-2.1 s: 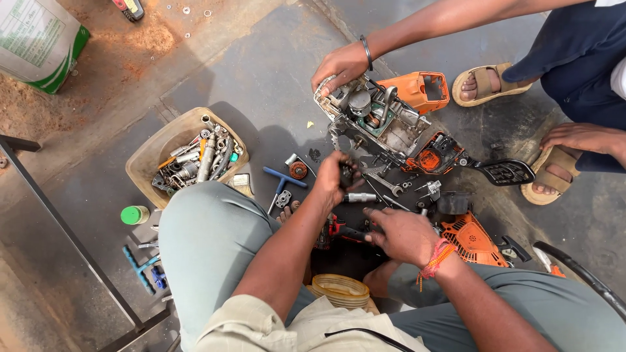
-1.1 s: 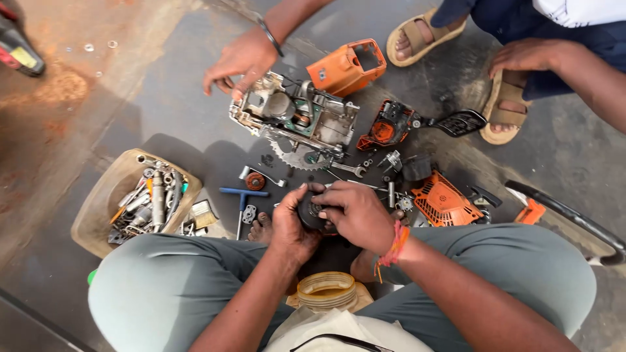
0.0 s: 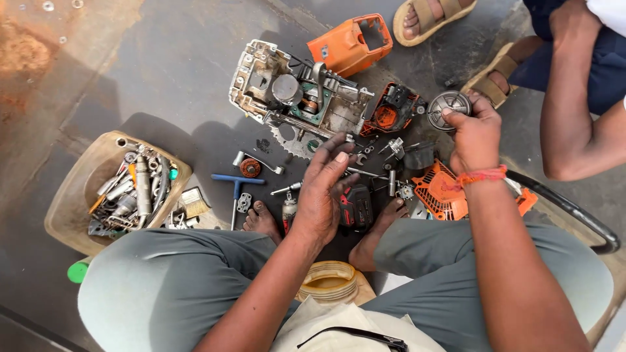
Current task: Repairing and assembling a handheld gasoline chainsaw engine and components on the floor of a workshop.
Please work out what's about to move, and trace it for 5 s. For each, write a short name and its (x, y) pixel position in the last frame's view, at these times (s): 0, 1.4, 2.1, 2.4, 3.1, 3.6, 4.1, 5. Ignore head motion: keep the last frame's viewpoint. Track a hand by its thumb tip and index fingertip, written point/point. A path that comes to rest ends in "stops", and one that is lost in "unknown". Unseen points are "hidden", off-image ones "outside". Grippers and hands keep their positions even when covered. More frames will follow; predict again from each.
round dark clutch drum: (447, 110) (405, 127) (393, 146) stops
left hand: (337, 157)/(340, 136) (280, 157)/(276, 152) (288, 153)/(272, 148) (289, 156)/(268, 150) (289, 157)/(269, 152) (290, 157)/(270, 151) (290, 151)/(270, 151) (291, 149)/(275, 142)
right hand: (435, 120)/(440, 104) (398, 115)/(408, 100) (382, 210)/(376, 178) (366, 209)/(360, 177) (356, 220)/(346, 187) stops

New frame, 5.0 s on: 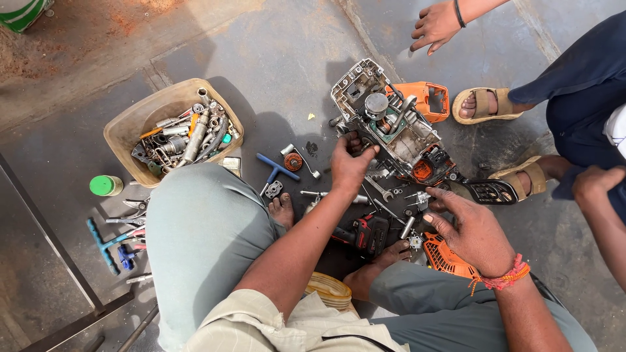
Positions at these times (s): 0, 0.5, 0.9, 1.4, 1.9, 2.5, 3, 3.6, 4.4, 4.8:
chainsaw engine crankcase with piston: (387, 119) (387, 119) (387, 119) (387, 119) (387, 119) (387, 119) (387, 119) (377, 112) (360, 117) (360, 120)
left hand: (377, 146)/(359, 137) (374, 148)/(362, 140) (373, 148)/(358, 142) (355, 157)/(354, 157) (411, 186)/(401, 190) (371, 97)/(360, 95) (342, 79)/(322, 75) (334, 86)/(324, 83) (320, 96)/(322, 94) (324, 90)/(321, 99)
right hand: (427, 218)/(429, 188) (425, 218)/(426, 188) (424, 219)/(426, 189) (425, 217)/(426, 187) (447, 192)/(444, 176) (414, 208)/(411, 198) (456, 162)/(459, 153) (401, 160)/(409, 161) (423, 132)/(408, 135) (408, 135)/(397, 133)

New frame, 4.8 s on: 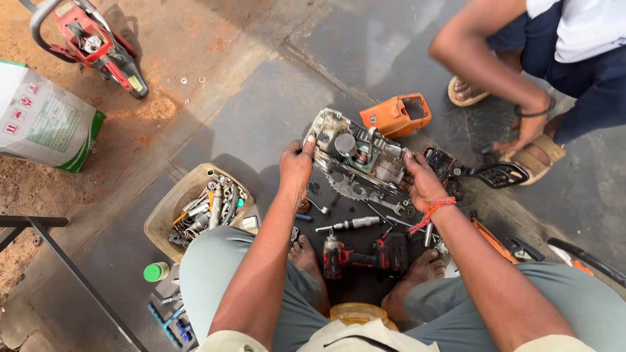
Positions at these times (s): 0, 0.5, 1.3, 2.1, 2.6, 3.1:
chainsaw engine crankcase with piston: (357, 152) (357, 164) (359, 142) (363, 159) (365, 162) (367, 162)
left hand: (312, 139)/(314, 146) (319, 181)/(323, 191) (341, 175)/(354, 184) (319, 150)/(315, 171) (345, 135)/(351, 131) (341, 156)/(342, 135)
right hand: (409, 152)/(401, 151) (380, 114)/(377, 115) (416, 128)/(422, 120) (401, 146)/(396, 151) (387, 158)/(381, 167) (389, 160)/(385, 166)

